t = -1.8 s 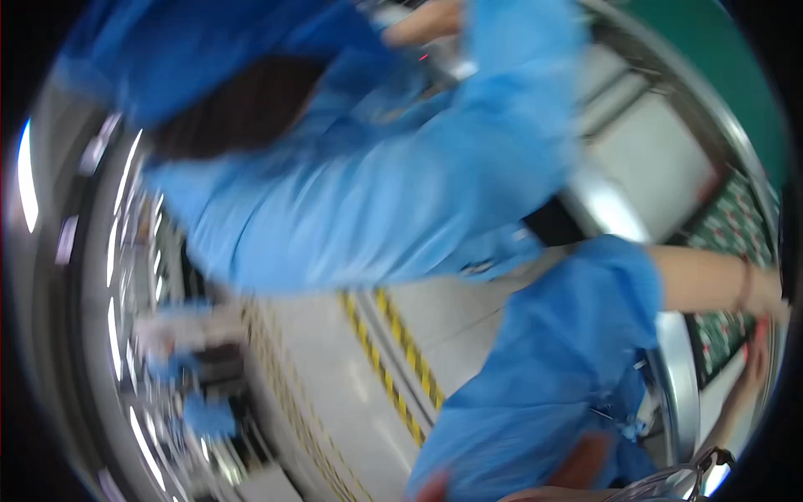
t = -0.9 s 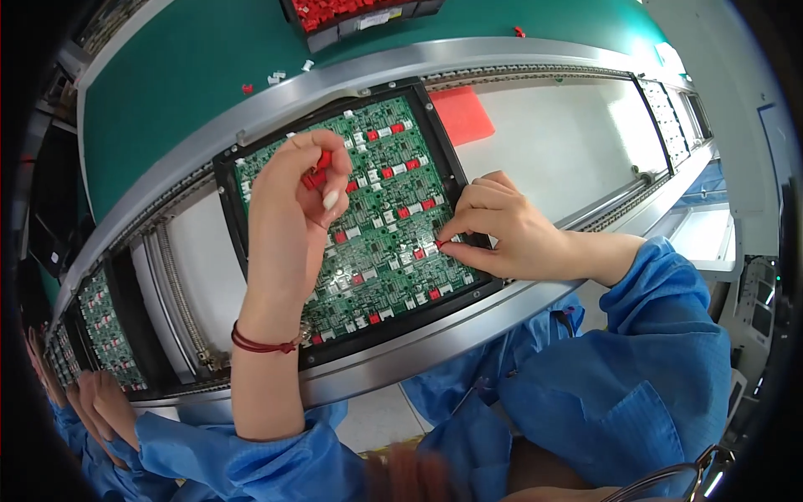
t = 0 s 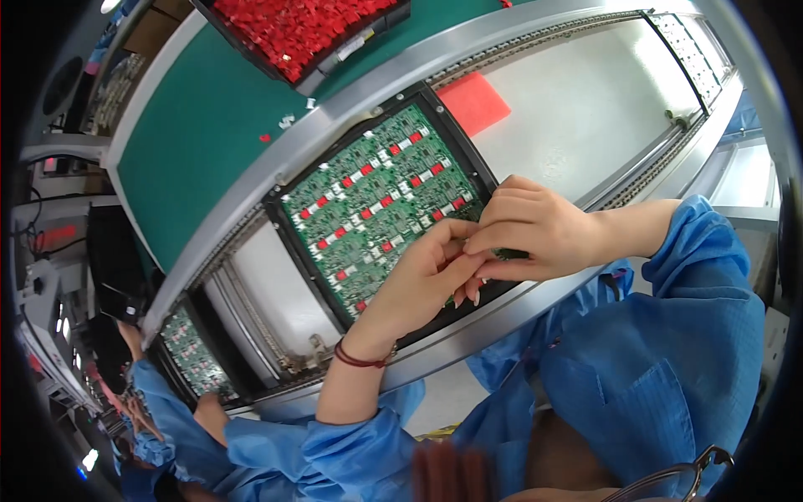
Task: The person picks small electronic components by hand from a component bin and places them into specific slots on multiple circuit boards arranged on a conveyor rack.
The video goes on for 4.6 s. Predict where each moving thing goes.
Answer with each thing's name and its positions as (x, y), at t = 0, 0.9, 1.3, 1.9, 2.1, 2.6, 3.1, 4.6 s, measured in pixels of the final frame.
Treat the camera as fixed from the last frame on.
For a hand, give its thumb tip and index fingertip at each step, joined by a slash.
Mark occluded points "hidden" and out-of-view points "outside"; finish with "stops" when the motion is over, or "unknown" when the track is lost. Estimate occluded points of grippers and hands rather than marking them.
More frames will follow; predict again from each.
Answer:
handful of small red connectors: (467, 266) hidden hidden (321, 244) (320, 260) (327, 267) (327, 272) hidden
small red connector: hidden (475, 208) (463, 216) (448, 235) (445, 234) (448, 238) (431, 231) (410, 240)
small red connector: hidden hidden hidden (335, 233) (342, 256) (354, 261) (354, 262) (354, 269)
left hand: (479, 250)/(484, 242) (339, 212)/(352, 204) (281, 200)/(290, 190) (330, 240)/(329, 230) (341, 257)/(335, 251) (350, 271)/(343, 264) (351, 274)/(344, 267) (354, 280)/(347, 274)
right hand: (487, 271)/(472, 245) (476, 226)/(469, 218) (464, 228)/(445, 207) (454, 250)/(444, 236) (454, 245)/(444, 233) (453, 251)/(444, 245) (441, 245)/(434, 228) (412, 254)/(412, 241)

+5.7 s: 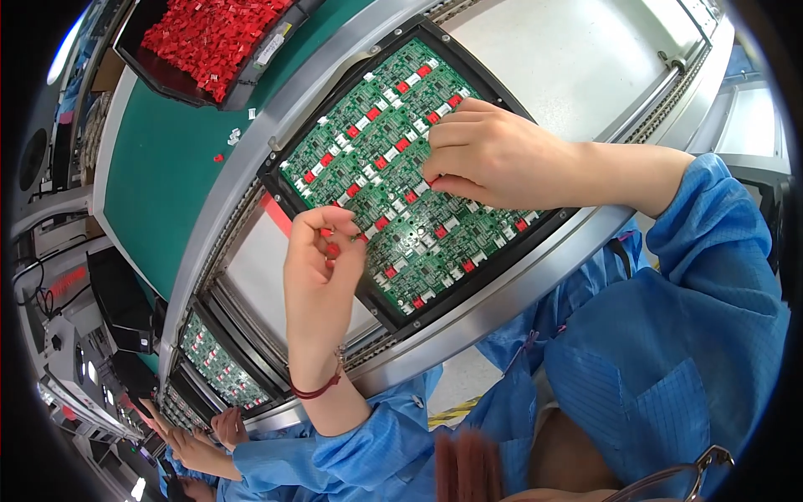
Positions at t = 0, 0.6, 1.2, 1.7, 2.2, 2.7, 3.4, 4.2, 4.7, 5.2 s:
black tray of green circuit boards: (406, 176) (406, 176) (406, 176) (406, 176) (386, 207) (387, 176) stops
handful of small red connectors: (330, 245) (347, 237) (303, 279) (291, 230) hidden hidden (369, 167) (328, 186) (349, 226) hidden
small red connector: (433, 181) (444, 171) (439, 173) (390, 197) stops
small red connector: hidden hidden hidden hidden hidden (488, 188) (454, 156) (496, 193) (472, 178) (446, 185)
small red connector: hidden hidden hidden hidden hidden hidden hidden (346, 177) (358, 215) (369, 247)
left hand: (361, 239)/(349, 214) (355, 238)/(361, 219) (278, 238)/(310, 264) (270, 230)/(288, 199) (335, 221)/(340, 206) (479, 191)/(470, 159) (363, 173)/(374, 156) (337, 184)/(337, 165) (375, 230)/(373, 217) (367, 254)/(370, 237)
right hand: (443, 192)/(439, 177) (448, 186)/(445, 173) (442, 187)/(443, 173) (440, 139)/(453, 105) (438, 106)/(469, 93) (503, 199)/(486, 187) (466, 166)/(446, 159) (504, 199)/(503, 186) (490, 182)/(488, 169) (459, 187)/(457, 176)

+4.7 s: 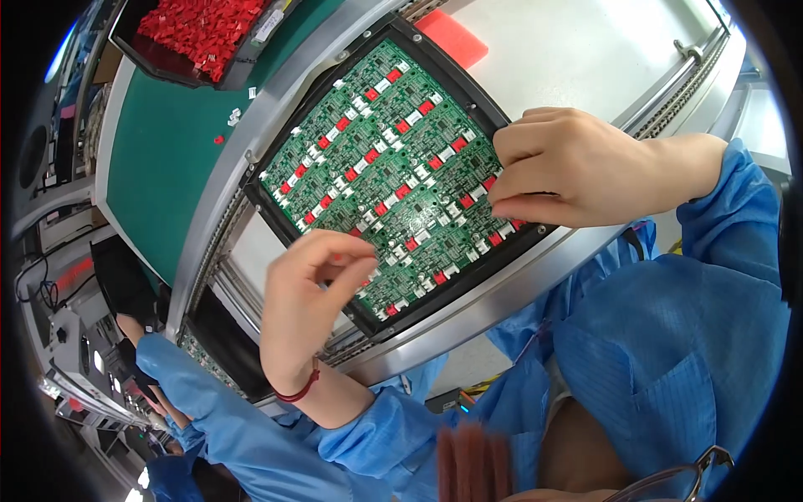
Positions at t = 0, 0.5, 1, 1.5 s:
small red connector: (493, 210) (457, 218) (449, 219) hidden
small red connector: (345, 248) (361, 279) (369, 275) (372, 275)
left hand: (367, 263)/(365, 247) (358, 286)/(362, 268) (370, 285)/(360, 274) (373, 286)/(357, 277)
right hand: (515, 218)/(514, 199) (474, 222)/(473, 207) (467, 230)/(469, 212) (468, 233)/(470, 218)

